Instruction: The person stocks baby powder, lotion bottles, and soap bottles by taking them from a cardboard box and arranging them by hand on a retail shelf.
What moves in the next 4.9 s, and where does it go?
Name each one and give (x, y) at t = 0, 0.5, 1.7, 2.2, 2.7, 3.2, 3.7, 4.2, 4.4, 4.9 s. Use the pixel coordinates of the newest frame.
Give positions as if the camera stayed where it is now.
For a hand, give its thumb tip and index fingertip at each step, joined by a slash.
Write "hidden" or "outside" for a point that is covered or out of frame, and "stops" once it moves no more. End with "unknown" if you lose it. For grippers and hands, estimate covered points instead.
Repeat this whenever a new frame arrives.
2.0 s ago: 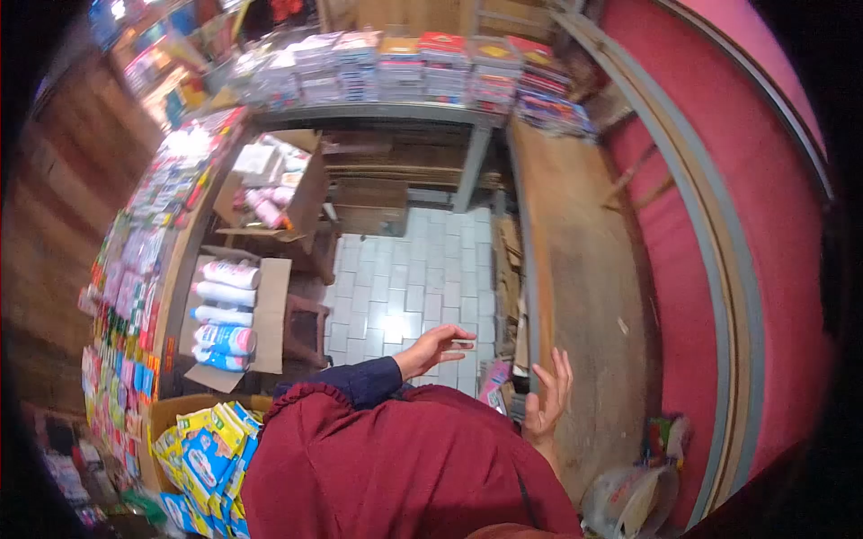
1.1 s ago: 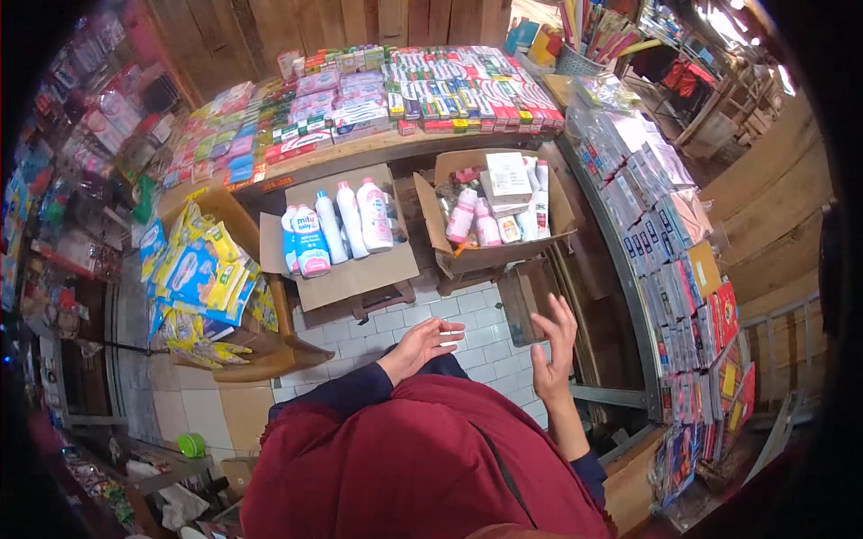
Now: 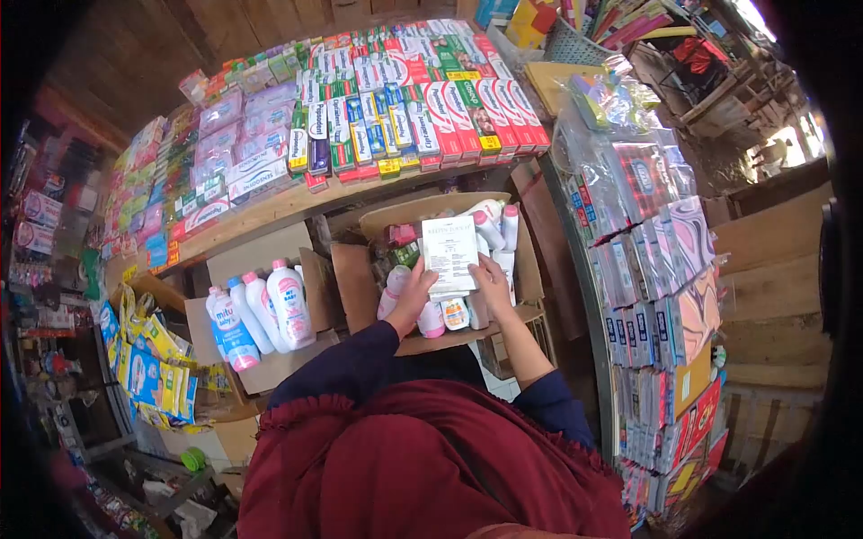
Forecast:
green and white product box: (449, 252) (437, 250) (431, 274) (380, 321) (371, 375) (304, 492) outside outside outside outside
purple and white product box: hidden hidden hidden (445, 265) (456, 261) (291, 445) outside outside outside outside
left hand: (434, 275)/(423, 259) (435, 269)/(426, 257) (410, 280)/(398, 271) (387, 342)/(378, 331) (372, 402)/(359, 386) (300, 527)/(297, 504) outside outside outside outside
right hand: (470, 267)/(478, 254) (468, 272)/(474, 242) (458, 287)/(460, 249) (458, 268)/(470, 242) (474, 264)/(464, 253) (274, 454)/(264, 481) outside outside outside outside

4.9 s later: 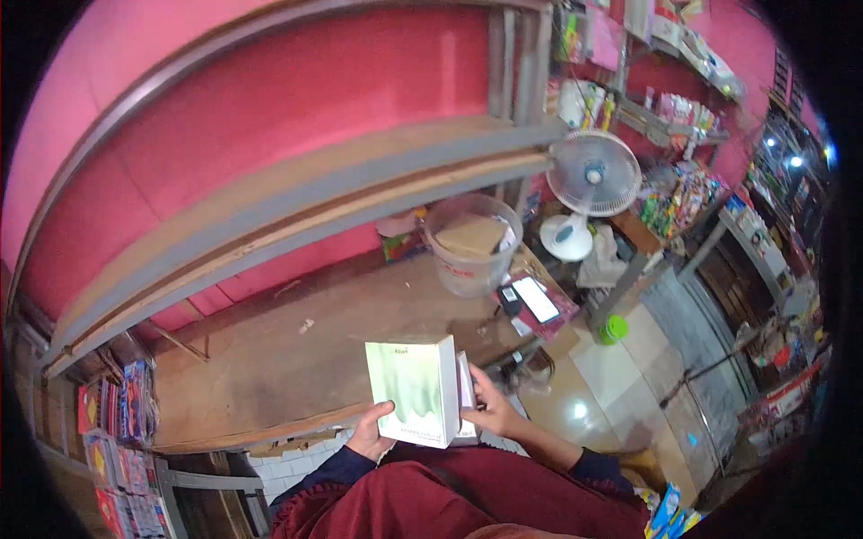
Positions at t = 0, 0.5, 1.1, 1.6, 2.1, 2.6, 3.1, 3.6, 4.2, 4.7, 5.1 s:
green and white product box: (411, 391) (310, 110) outside outside outside outside hidden hidden hidden hidden hidden
purple and white product box: (465, 391) (483, 14) outside outside outside outside outside stops
left hand: (387, 405)/(405, 389) (278, 132)/(274, 108) outside outside outside outside outside outside outside (456, 192)/(469, 133) (422, 450)/(456, 420)
right hand: (462, 416)/(464, 365) (520, 27)/outside outside outside outside outside outside outside outside (594, 121)/(606, 104) (462, 456)/(474, 454)

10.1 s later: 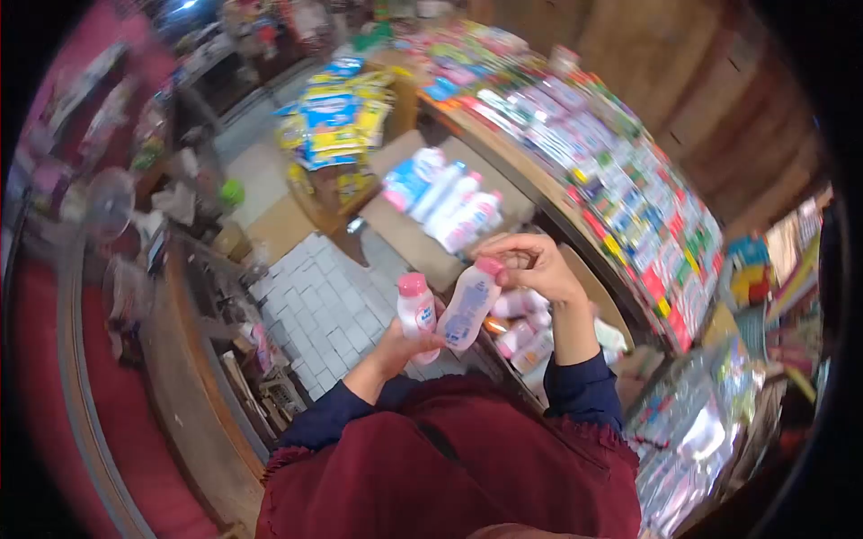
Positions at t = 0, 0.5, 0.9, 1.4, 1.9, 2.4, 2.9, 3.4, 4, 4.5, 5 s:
pink-capped baby powder bottle: (418, 317) (203, 320) (138, 342) (33, 329) hidden hidden hidden hidden hidden hidden hidden
pink-capped baby powder bottle: (471, 305) (172, 297) (109, 321) hidden hidden hidden hidden hidden hidden hidden hidden
left hand: (441, 341)/(439, 309) (180, 327)/(197, 296) (129, 325)/(117, 328) (25, 307)/(20, 313) unknown
right hand: (496, 284)/(484, 251) (176, 298)/(156, 260) (114, 324)/(97, 303) unknown

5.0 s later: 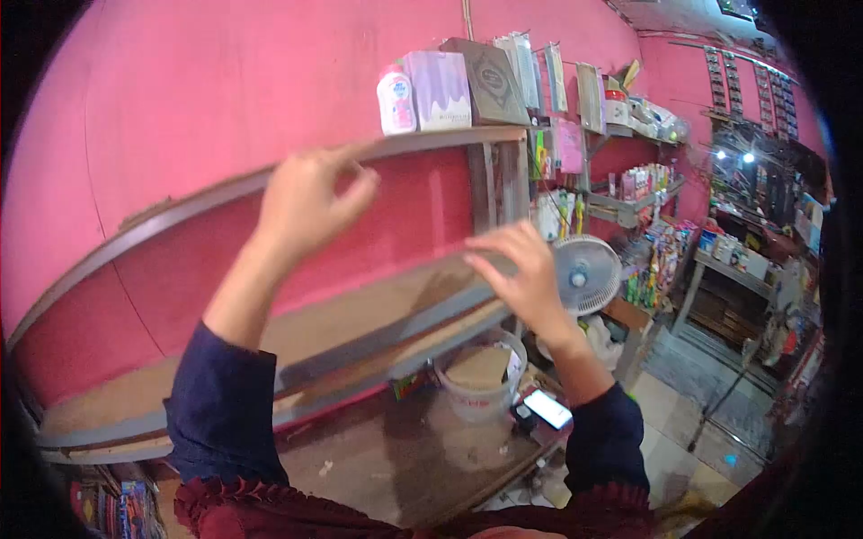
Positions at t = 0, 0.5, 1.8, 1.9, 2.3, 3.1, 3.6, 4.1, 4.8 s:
left hand: (361, 179)/(374, 141) outside unknown
right hand: (473, 261)/(478, 247) outside unknown

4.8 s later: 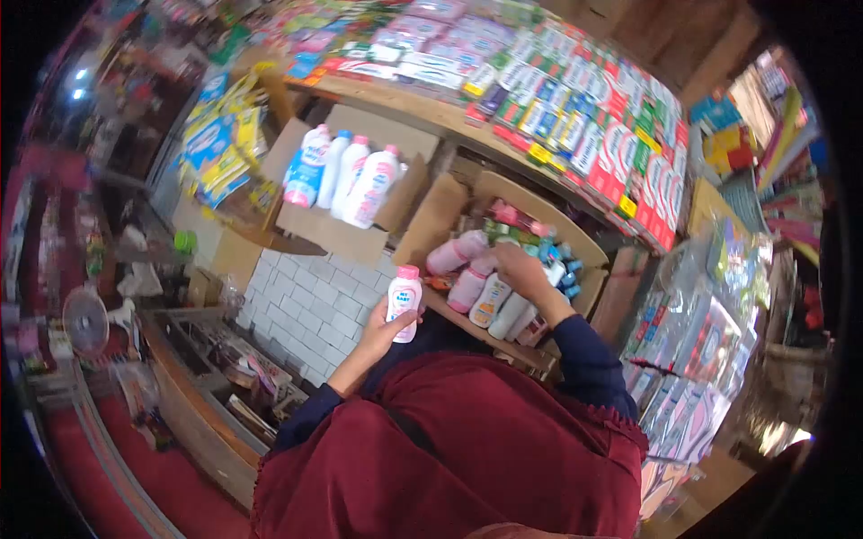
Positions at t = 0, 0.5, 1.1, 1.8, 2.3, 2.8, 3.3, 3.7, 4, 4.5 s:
pink-capped baby powder bottle: (403, 305) (246, 338) (129, 424) hidden hidden hidden hidden hidden hidden hidden
white bottle with green cap: (336, 289) (207, 308) (119, 431) (83, 452) (121, 463) (119, 456) (101, 453) hidden hidden hidden
left hand: (414, 313)/(413, 296) (237, 359)/(246, 325) (140, 421)/(128, 421) (94, 465)/(89, 449) (129, 472)/(128, 468) (122, 458)/(130, 462) (102, 452)/(113, 461) unknown
right hand: (500, 272)/(493, 250) (219, 310)/(210, 288) (123, 424)/(114, 423) unknown

